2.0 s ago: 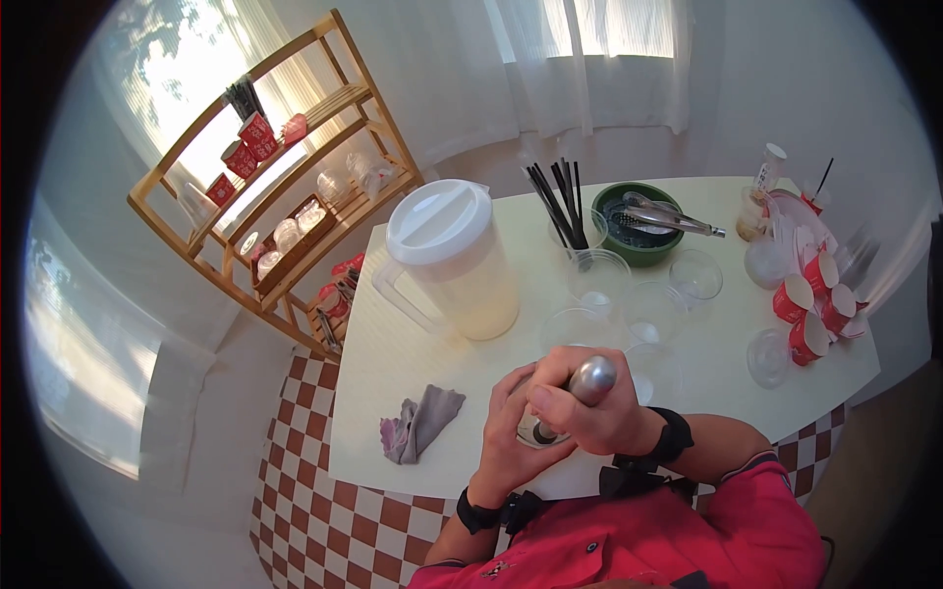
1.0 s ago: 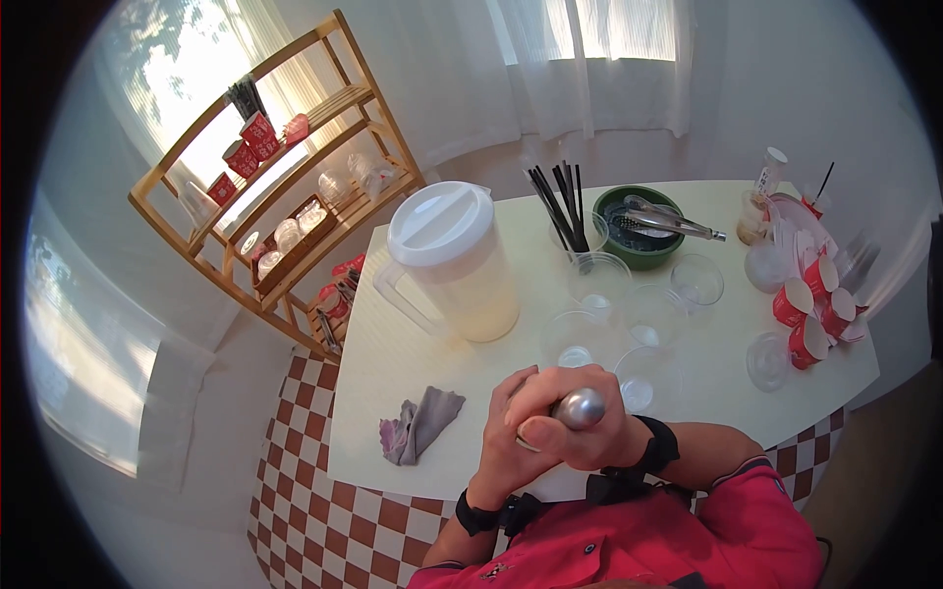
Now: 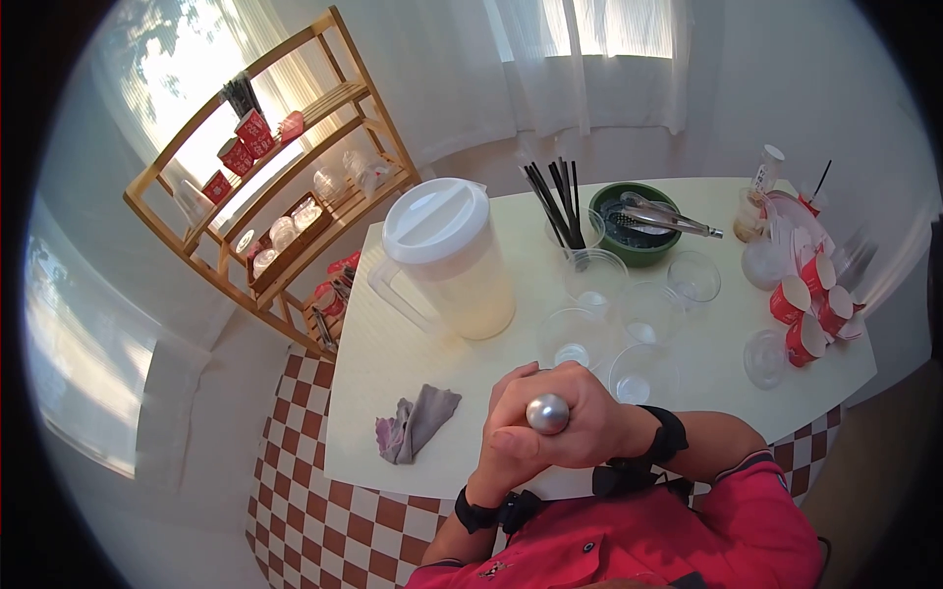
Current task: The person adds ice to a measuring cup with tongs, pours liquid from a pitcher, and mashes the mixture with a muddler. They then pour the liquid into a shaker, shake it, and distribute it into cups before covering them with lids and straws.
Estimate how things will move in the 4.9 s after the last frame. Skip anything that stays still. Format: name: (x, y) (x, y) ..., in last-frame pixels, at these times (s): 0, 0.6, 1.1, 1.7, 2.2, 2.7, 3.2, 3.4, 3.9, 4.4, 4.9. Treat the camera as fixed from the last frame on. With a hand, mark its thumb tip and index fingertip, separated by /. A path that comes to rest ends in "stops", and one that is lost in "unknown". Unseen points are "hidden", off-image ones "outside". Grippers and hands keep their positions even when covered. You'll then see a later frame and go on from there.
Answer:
steel muddler with black tip: (547, 414) (585, 371) (710, 360) (818, 326) (741, 314) (715, 336) stops
clear graduated shaker cup: hidden (536, 430) (556, 408) (551, 402) (544, 402) (539, 403) (534, 407) (534, 405) (543, 406) stops
left hand: (572, 425)/(552, 378) (567, 437)/(529, 386) (575, 441)/(539, 375) (578, 441)/(542, 377) (576, 439)/(541, 376) (577, 440)/(542, 375) (581, 444)/(518, 369) (584, 447)/(501, 367) (586, 450)/(504, 371) (457, 404)/(396, 361) (376, 279)/(404, 287)
right hand: (488, 444)/(501, 438) (548, 367)/(549, 385) (786, 262)/(750, 303) (838, 313)/(827, 294) (738, 339)/(743, 317) (725, 378)/(708, 359) (731, 388)/(722, 360) (730, 391)/(724, 364) (728, 390)/(724, 365) (705, 406)/(743, 350) (548, 453)/(564, 418)

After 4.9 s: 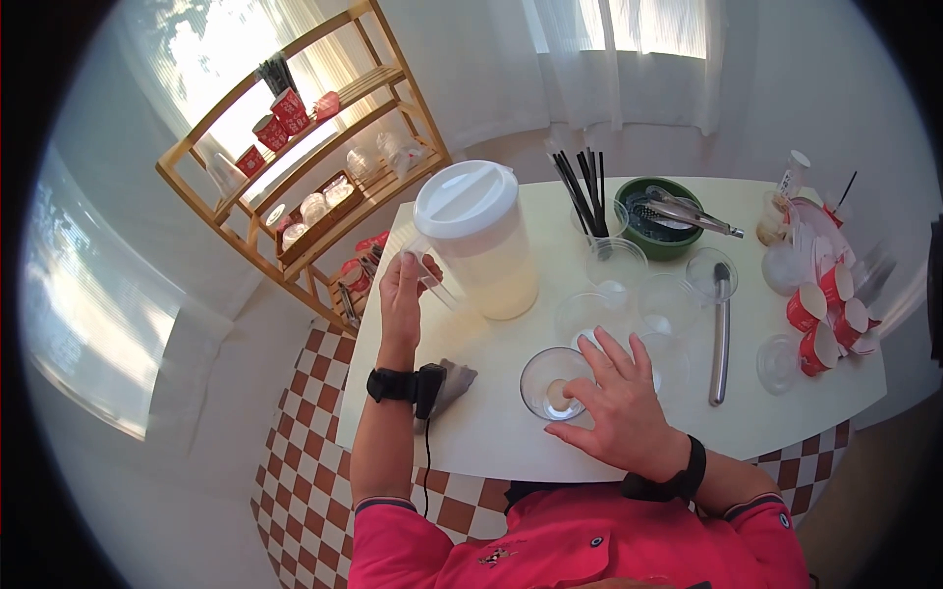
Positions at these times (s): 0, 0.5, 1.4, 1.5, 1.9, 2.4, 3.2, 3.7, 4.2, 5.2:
clear graduated shaker cup: (557, 384) (543, 407) (639, 400) (600, 446) (572, 430) (565, 420) (566, 420) (564, 428) stops
plastic pitcher with white lid: (483, 243) (483, 254) (451, 358) (439, 365) (406, 399) (404, 425) (476, 430) (514, 418) (540, 409) (556, 403)
left hand: (404, 252)/(430, 262) (417, 261)/(429, 298) (316, 393)/(342, 362) (322, 407)/(332, 381) (293, 449)/(300, 424) (302, 487)/(301, 449) (347, 472)/(327, 446) (401, 469)/(331, 456) (435, 470)/(355, 454) (447, 468)/(371, 448)
right hand: (555, 431)/(573, 397) (543, 456)/(576, 425) (615, 472)/(657, 327) (592, 501)/(607, 397) (568, 474)/(578, 385) (553, 472)/(583, 364) (558, 459)/(578, 371) (557, 464)/(574, 382) unknown

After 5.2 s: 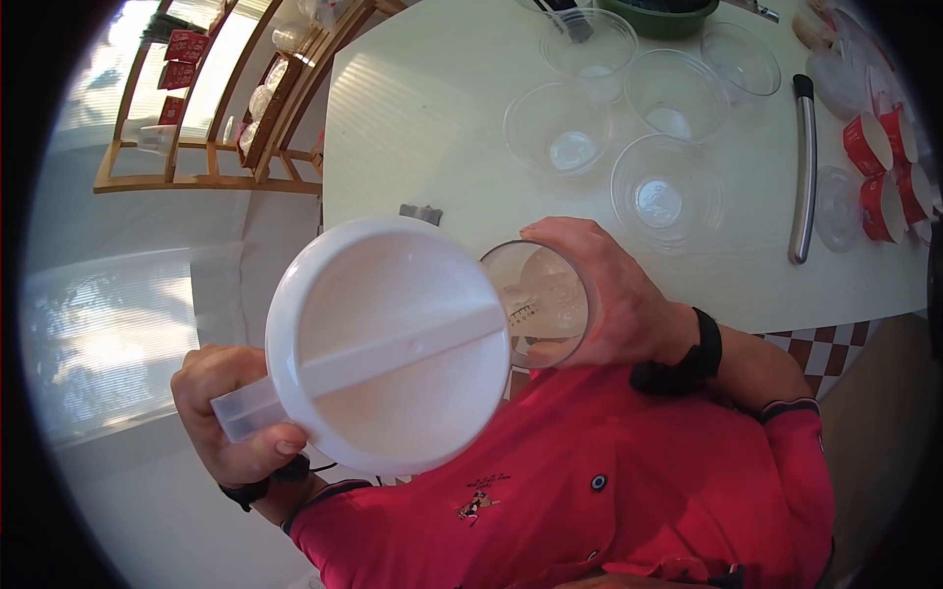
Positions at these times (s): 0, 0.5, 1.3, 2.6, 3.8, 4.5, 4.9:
clear graduated shaker cup: (536, 302) (536, 306) (532, 326) (522, 314) (484, 306) (518, 289) (514, 278)
plastic pitcher with white lid: (387, 343) (361, 350) (301, 227) (347, 90) (355, 92) stops
left hand: (291, 438)/(262, 394) (238, 442)/(243, 380) (173, 319)/(184, 277) (248, 125)/(279, 153) (377, 376)/(485, 207) (390, 340)/(500, 195) (469, 348)/(484, 201)
right hand: (546, 342)/(534, 235) (541, 358)/(536, 231) (519, 385)/(538, 212) (518, 373)/(510, 222) (506, 363)/(499, 214) (525, 360)/(522, 200) (525, 341)/(509, 208)

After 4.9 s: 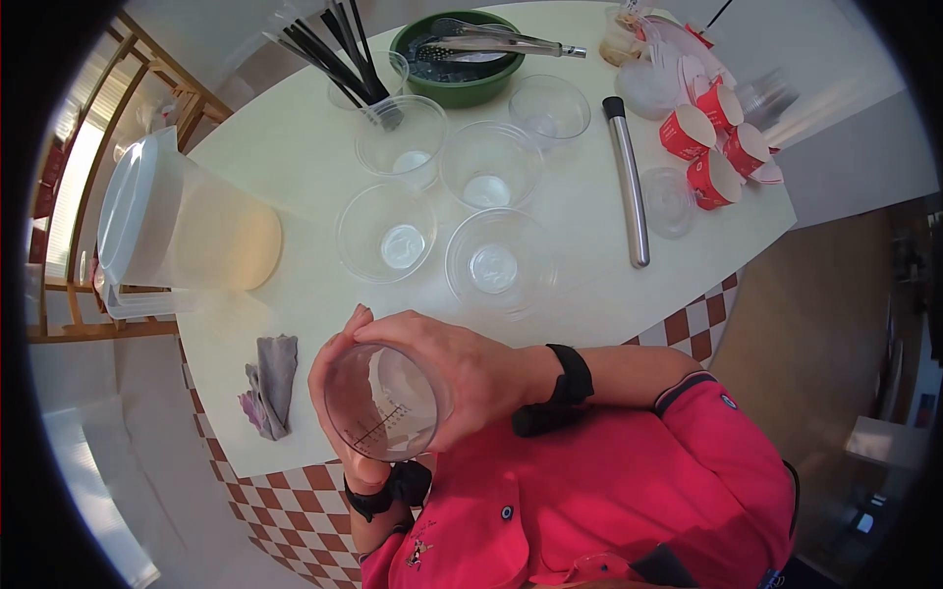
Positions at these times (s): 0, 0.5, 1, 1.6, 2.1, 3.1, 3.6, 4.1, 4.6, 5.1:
clear graduated shaker cup: (385, 399) (389, 388) (382, 386) (386, 375) (381, 375) (381, 375) (381, 375) (372, 388) (380, 393) (385, 384)
clear domed shaker lid: (550, 110) (550, 110) (550, 110) (555, 111) (615, 159) (452, 427) (376, 369) (332, 410) (370, 391) (364, 387)
small clear shaker cap: hidden hidden hidden hidden (557, 185) (448, 415) (407, 361) (348, 409) (384, 380) (384, 387)
left hand: (373, 472)/(332, 328) (444, 453)/(333, 337) (453, 443)/(328, 341) (461, 411)/(334, 329) (387, 461)/(240, 392) (488, 483)/(288, 428) (439, 414)/(306, 337) (439, 409)/(312, 330) (430, 406)/(325, 338) (434, 394)/(329, 336)
right hand: (417, 443)/(358, 333) (460, 419)/(426, 308) (640, 231)/(626, 172) (558, 153)/(575, 133) (638, 243)/(655, 203) (478, 495)/(378, 318) (441, 401)/(331, 342) (382, 410)/(295, 403) (406, 390)/(336, 387) (412, 404)/(333, 384)

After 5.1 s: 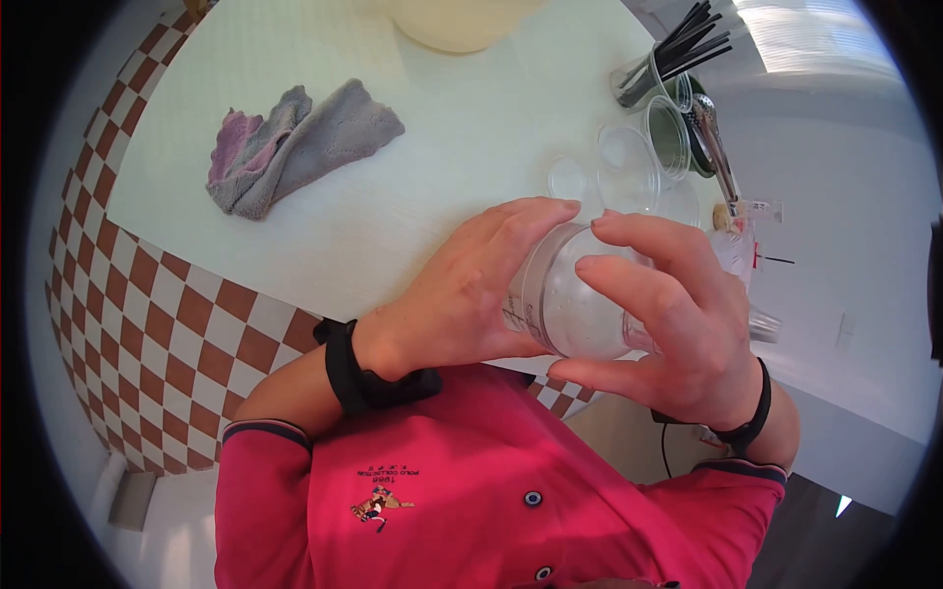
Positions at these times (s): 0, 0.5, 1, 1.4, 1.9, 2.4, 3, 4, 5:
clear graduated shaker cup: (530, 292) (516, 275) (543, 313) (541, 312) (536, 310) (534, 306) (542, 297) (626, 389) (657, 411)
clear domed shaker lid: (586, 294) (578, 279) (595, 302) (588, 304) (584, 300) (581, 301) (593, 292) (649, 370) (677, 392)
small clear shaker cap: (642, 321) (675, 319) (723, 346) (672, 328) (682, 351) (647, 318) (619, 289) (655, 356) (680, 385)
left hand: (554, 336)/(573, 208) (542, 338)/(558, 210) (584, 361)/(637, 238) (585, 356)/(630, 237) (579, 354)/(618, 234) (582, 354)/(603, 221) (530, 341)/(547, 217) (558, 390)/(545, 261) (588, 412)/(589, 283)
right hand: (571, 339)/(587, 268) (626, 350)/(681, 265) (681, 351)/(745, 304) (606, 331)/(657, 279) (606, 337)/(675, 297) (573, 311)/(626, 246) (541, 378)/(724, 257) (698, 468)/(816, 432) (715, 491)/(811, 441)

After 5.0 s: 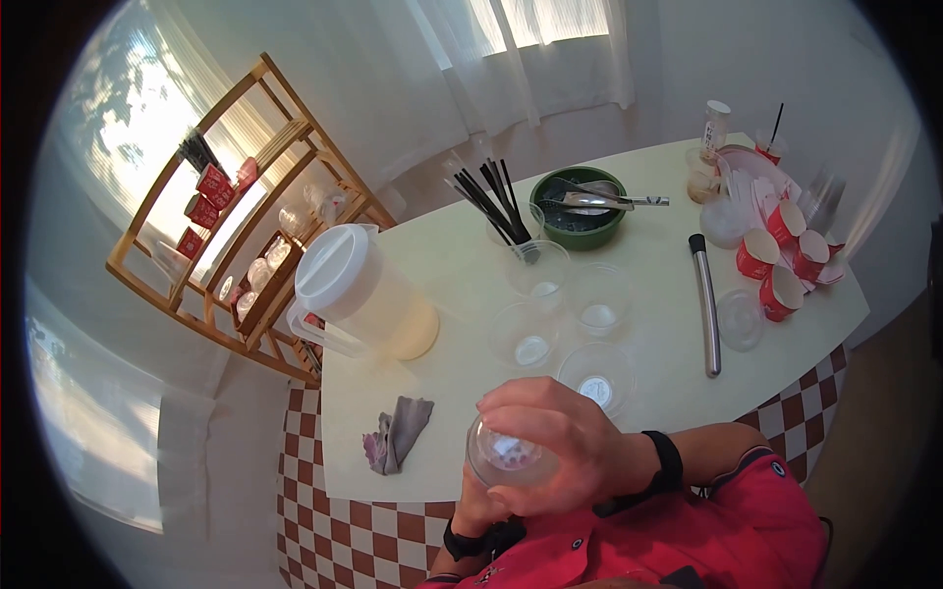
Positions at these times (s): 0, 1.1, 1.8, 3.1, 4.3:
clear graduated shaker cup: (497, 465) (719, 409) (690, 413) (694, 373) (714, 291)
clear domed shaker lid: (511, 449) (760, 370) (729, 376) (732, 345) (751, 243)
small clear shaker cap: (508, 445) (799, 339) (763, 345) (763, 320) (774, 199)
left hand: (542, 483)/(510, 415) (744, 456)/(732, 353) (715, 451)/(695, 354) (713, 405)/(673, 326) (701, 406)/(687, 352)
right hand: (496, 499)/(493, 438) (751, 431)/(814, 313) (722, 414)/(777, 307) (688, 407)/(757, 307) (710, 304)/(760, 220)

